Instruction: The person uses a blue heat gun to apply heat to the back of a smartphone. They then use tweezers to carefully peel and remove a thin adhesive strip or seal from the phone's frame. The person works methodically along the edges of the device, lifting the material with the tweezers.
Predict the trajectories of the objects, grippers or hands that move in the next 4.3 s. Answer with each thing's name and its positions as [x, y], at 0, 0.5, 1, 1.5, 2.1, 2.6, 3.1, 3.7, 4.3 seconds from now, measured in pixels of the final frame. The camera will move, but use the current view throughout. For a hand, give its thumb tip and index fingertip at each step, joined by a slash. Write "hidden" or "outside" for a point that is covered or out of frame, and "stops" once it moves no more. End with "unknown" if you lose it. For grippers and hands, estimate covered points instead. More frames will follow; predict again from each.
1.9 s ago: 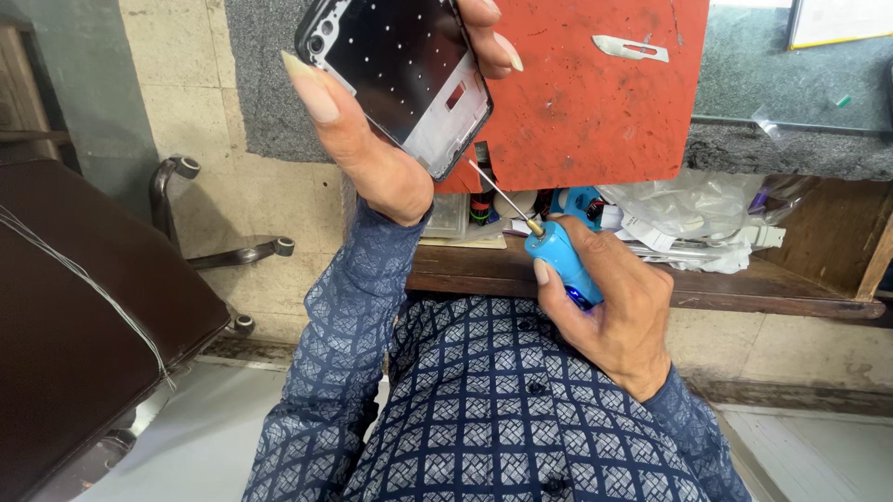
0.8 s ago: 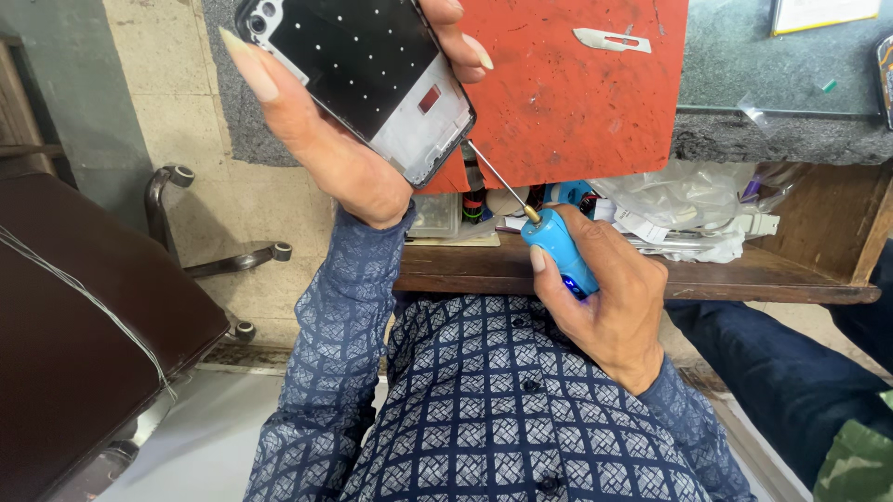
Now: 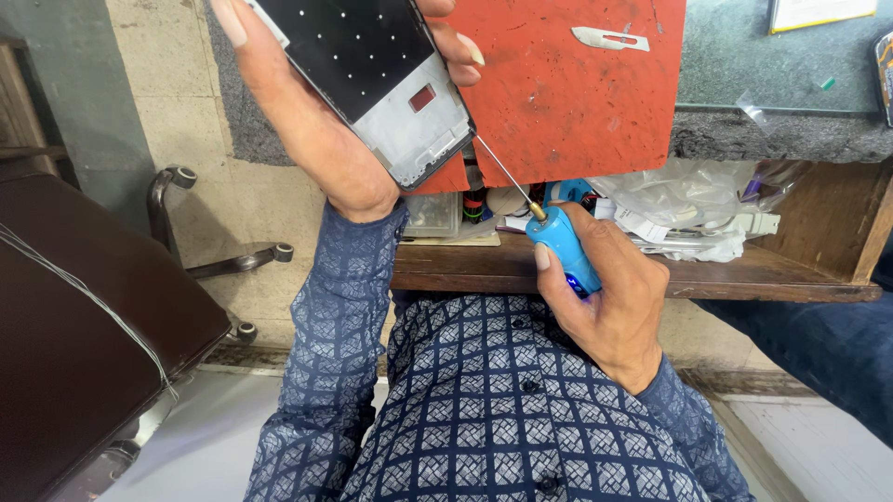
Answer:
black and silver phone frame: [360, 63] [379, 59] [402, 64] [416, 67] [428, 82] [441, 90] [457, 103] [463, 105] [513, 84]
blue electric tool with metal tip: [564, 252] [564, 254] [564, 255] [563, 253] [563, 244] [572, 241] [595, 236] [628, 217] [628, 220]
left hand: [235, 59]/[401, 19] [248, 22]/[424, 18] [286, 15]/[454, 39] outside/[468, 39] [324, 0]/[485, 48] [338, 6]/[499, 22] [366, 28]/[516, 37] [376, 20]/[515, 32] outside
right hand: [543, 250]/[560, 204] [543, 249]/[559, 207] [543, 249]/[559, 206] [544, 246]/[557, 205] [544, 238]/[564, 196] [552, 234]/[576, 193] [572, 226]/[599, 190] [606, 202]/[632, 176] [615, 204]/[626, 174]

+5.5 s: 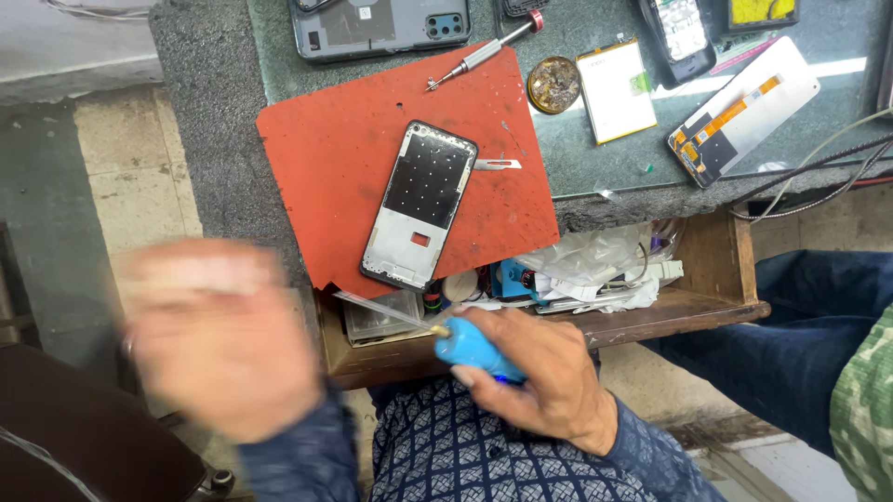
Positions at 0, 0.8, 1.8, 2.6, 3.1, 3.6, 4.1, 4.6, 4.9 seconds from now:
black and silver phone frame: [420, 206] [420, 206] [420, 206] [420, 206] [420, 206] [420, 206] [420, 206] [420, 206] [395, 186]
blue electric tool with metal tip: [483, 351] [596, 262] [646, 106] [578, 136] [598, 133] stops
metal tweezers: hidden hidden hidden hidden hidden hidden [544, 163] [568, 232] [492, 228]
left hand: [214, 288]/[232, 301] [250, 233]/[200, 220] [323, 215]/[317, 209] [343, 196]/[331, 193] unknown
right hand: [461, 369]/[463, 312] [573, 252]/[605, 217] [631, 103]/[666, 69] [557, 118]/[599, 88] [580, 239]/[578, 222] [565, 228]/[564, 212] [552, 248]/[583, 181] [536, 237]/[538, 224] [478, 230]/[485, 215]

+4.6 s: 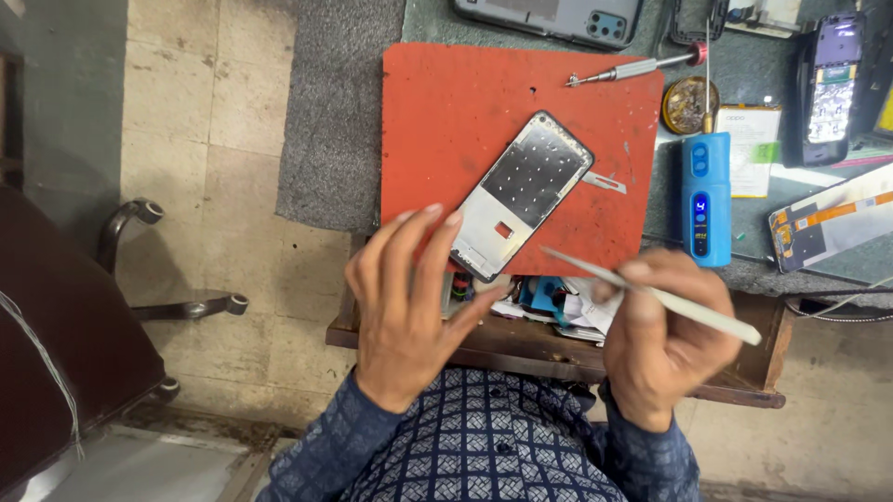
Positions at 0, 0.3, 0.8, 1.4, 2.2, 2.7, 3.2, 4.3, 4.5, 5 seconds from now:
black and silver phone frame: [518, 197] [498, 181] [506, 166] [507, 154] [505, 160] stops
metal tweezers: [656, 296] [568, 258] [528, 231] [493, 227] [559, 206] [494, 235] [490, 244] [483, 236] stops
left hand: [500, 292]/[454, 227] [475, 269]/[435, 178] [478, 250]/[425, 159] [475, 244]/[427, 168] [480, 239]/[426, 167] [474, 240]/[429, 166] [473, 241]/[428, 167] [465, 251]/[428, 168] stops
right hand: [620, 288]/[624, 274] [551, 253]/[565, 242] [509, 220]/[519, 203] [467, 210]/[476, 202] [529, 180]/[544, 186] [476, 208]/[486, 207] [475, 214]/[484, 211] [466, 221]/[469, 209] [464, 222]/[467, 207] [459, 224]/[463, 211]

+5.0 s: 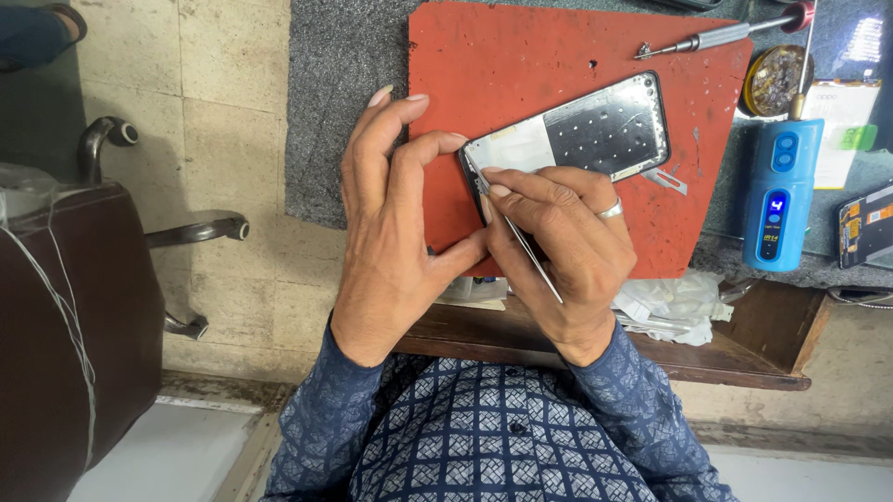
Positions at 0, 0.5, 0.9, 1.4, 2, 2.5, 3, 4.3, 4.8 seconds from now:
metal tweezers: [516, 230] [516, 229] [538, 255] [530, 235] [533, 214] [528, 220] stops
right hand: [492, 209]/[500, 197] [489, 206]/[499, 195] [509, 235]/[513, 225] [508, 218]/[508, 206] [509, 208]/[511, 195] [503, 207]/[505, 193] [499, 201]/[507, 194] [497, 198]/[503, 192] [509, 198]/[516, 193]

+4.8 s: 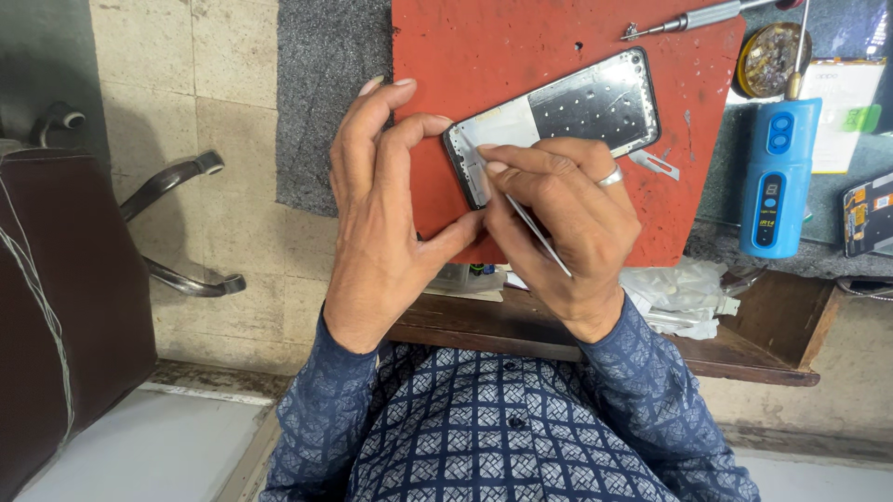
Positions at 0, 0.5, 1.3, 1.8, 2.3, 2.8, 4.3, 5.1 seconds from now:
metal tweezers: [516, 208] [545, 227] [523, 200] [517, 203] [519, 197] [546, 189] [669, 166] [661, 166]
left hand: [487, 216]/[443, 128] [458, 201]/[445, 162] [476, 201]/[429, 119] [489, 225]/[443, 130] [492, 216]/[444, 128] stops
right hand: [495, 184]/[499, 177] [499, 207]/[512, 200] [489, 178]/[499, 172] [485, 181]/[493, 172] [487, 175]/[497, 170] [522, 162]/[535, 162] [643, 111]/[655, 121] [627, 114]/[638, 121]

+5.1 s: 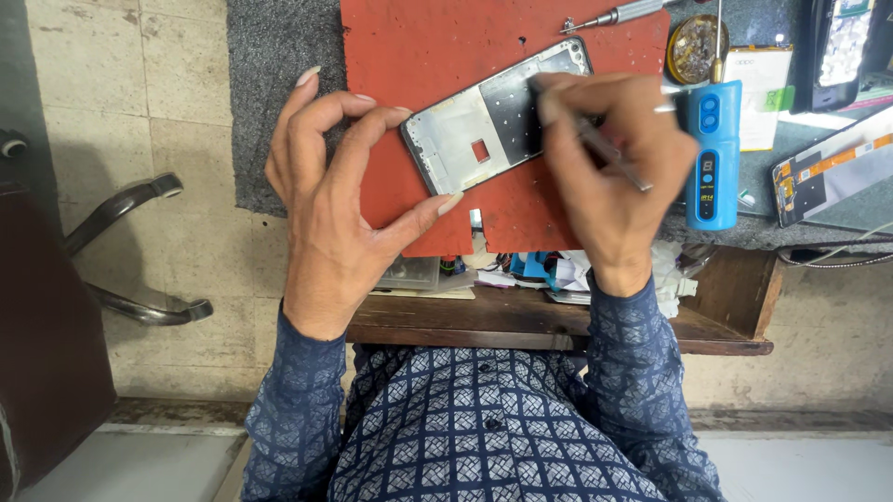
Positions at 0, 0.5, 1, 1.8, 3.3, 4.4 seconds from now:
black and silver phone frame: [495, 120] [498, 123] [505, 141] stops
metal tweezers: [600, 142] [522, 171] [582, 169] [573, 153] [563, 156] [558, 150]
left hand: [455, 205]/[405, 126] [455, 208]/[405, 128] [409, 146]/[395, 146] [422, 70]/[382, 112] [417, 127]/[409, 124] [424, 117]/[381, 123]
right hand: [565, 99]/[575, 104] [491, 142]/[502, 133] [560, 132]/[552, 115] [564, 127]/[562, 102] [550, 124]/[547, 106] [547, 123]/[545, 110]

